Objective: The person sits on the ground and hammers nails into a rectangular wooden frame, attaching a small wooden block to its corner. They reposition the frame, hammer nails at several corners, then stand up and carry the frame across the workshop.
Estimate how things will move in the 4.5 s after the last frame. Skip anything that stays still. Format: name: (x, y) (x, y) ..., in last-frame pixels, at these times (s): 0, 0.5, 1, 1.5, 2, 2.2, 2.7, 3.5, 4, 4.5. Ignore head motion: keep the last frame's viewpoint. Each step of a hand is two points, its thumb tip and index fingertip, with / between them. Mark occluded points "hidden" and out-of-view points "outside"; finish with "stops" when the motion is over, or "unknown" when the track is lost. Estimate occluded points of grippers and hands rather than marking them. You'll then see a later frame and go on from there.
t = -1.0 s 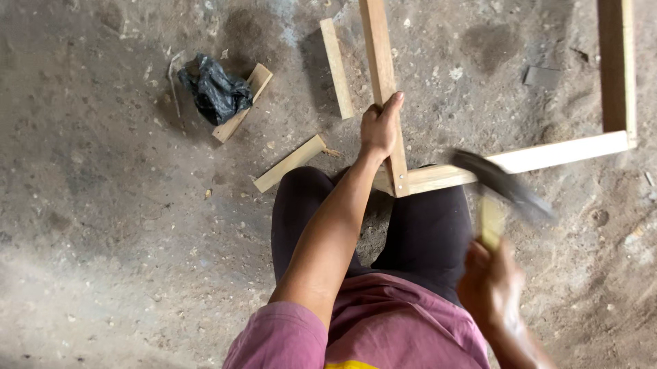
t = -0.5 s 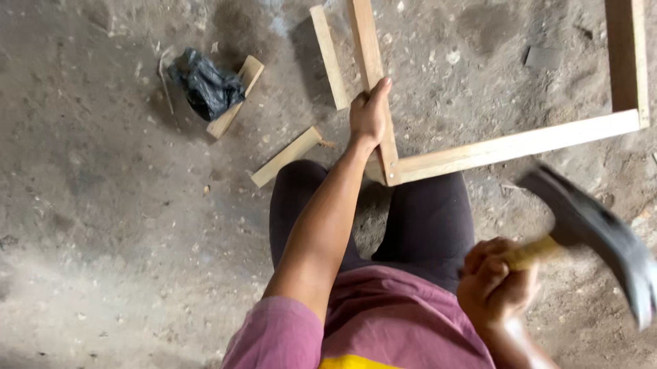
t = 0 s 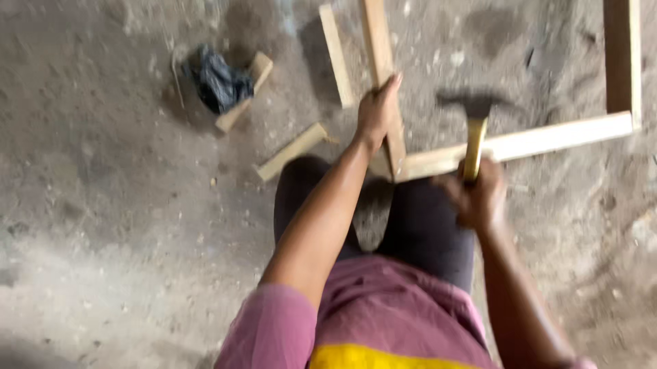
wooden frame: (503, 92) (509, 39) outside outside outside outside outside (404, 119) (247, 175) (241, 169)
yellow-handled claw hammer: (475, 141) (556, 104) outside outside outside outside outside outside (494, 240) (457, 230)
left hand: (394, 76)/(395, 96) outside/(503, 7) (557, 129)/(596, 68) (590, 120)/(634, 56) (510, 180)/(503, 126) (503, 178)/(484, 112) (431, 161)/(424, 151) (236, 185)/(225, 162) (136, 208)/(127, 191) (133, 213)/(113, 197)
right hand: (433, 183)/(460, 173) (485, 164)/(506, 122) (594, 144)/(654, 116) (610, 148)/outside outside (635, 103)/outside (513, 169)/(548, 118) outside (389, 241)/(422, 253) (361, 243)/(394, 258)

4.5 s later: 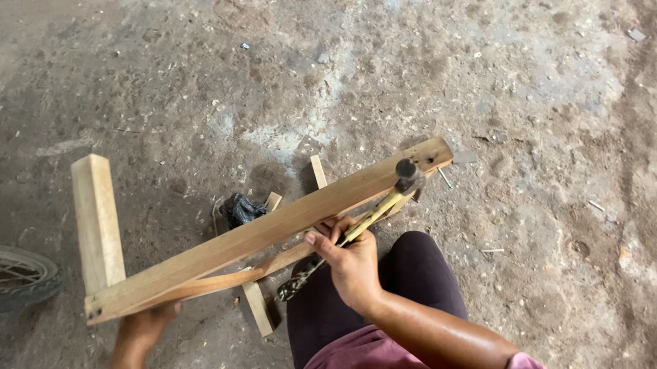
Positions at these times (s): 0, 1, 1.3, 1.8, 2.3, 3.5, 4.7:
wooden frame: (257, 241) (264, 244) (268, 234) (280, 227) (235, 246) hidden hidden
yellow-handled claw hammer: (361, 223) (472, 154) (481, 213) (452, 252) (461, 260) hidden hidden
left hand: (182, 302)/(170, 294) (301, 221)/(292, 194) (303, 209)/(290, 185) (292, 217)/(284, 190) (234, 228)/(220, 216) unknown
right hand: (315, 239)/(336, 247) (438, 165)/(428, 178) (458, 216)/(454, 223) (440, 255)/(443, 264) (452, 259)/(471, 255) outside unknown

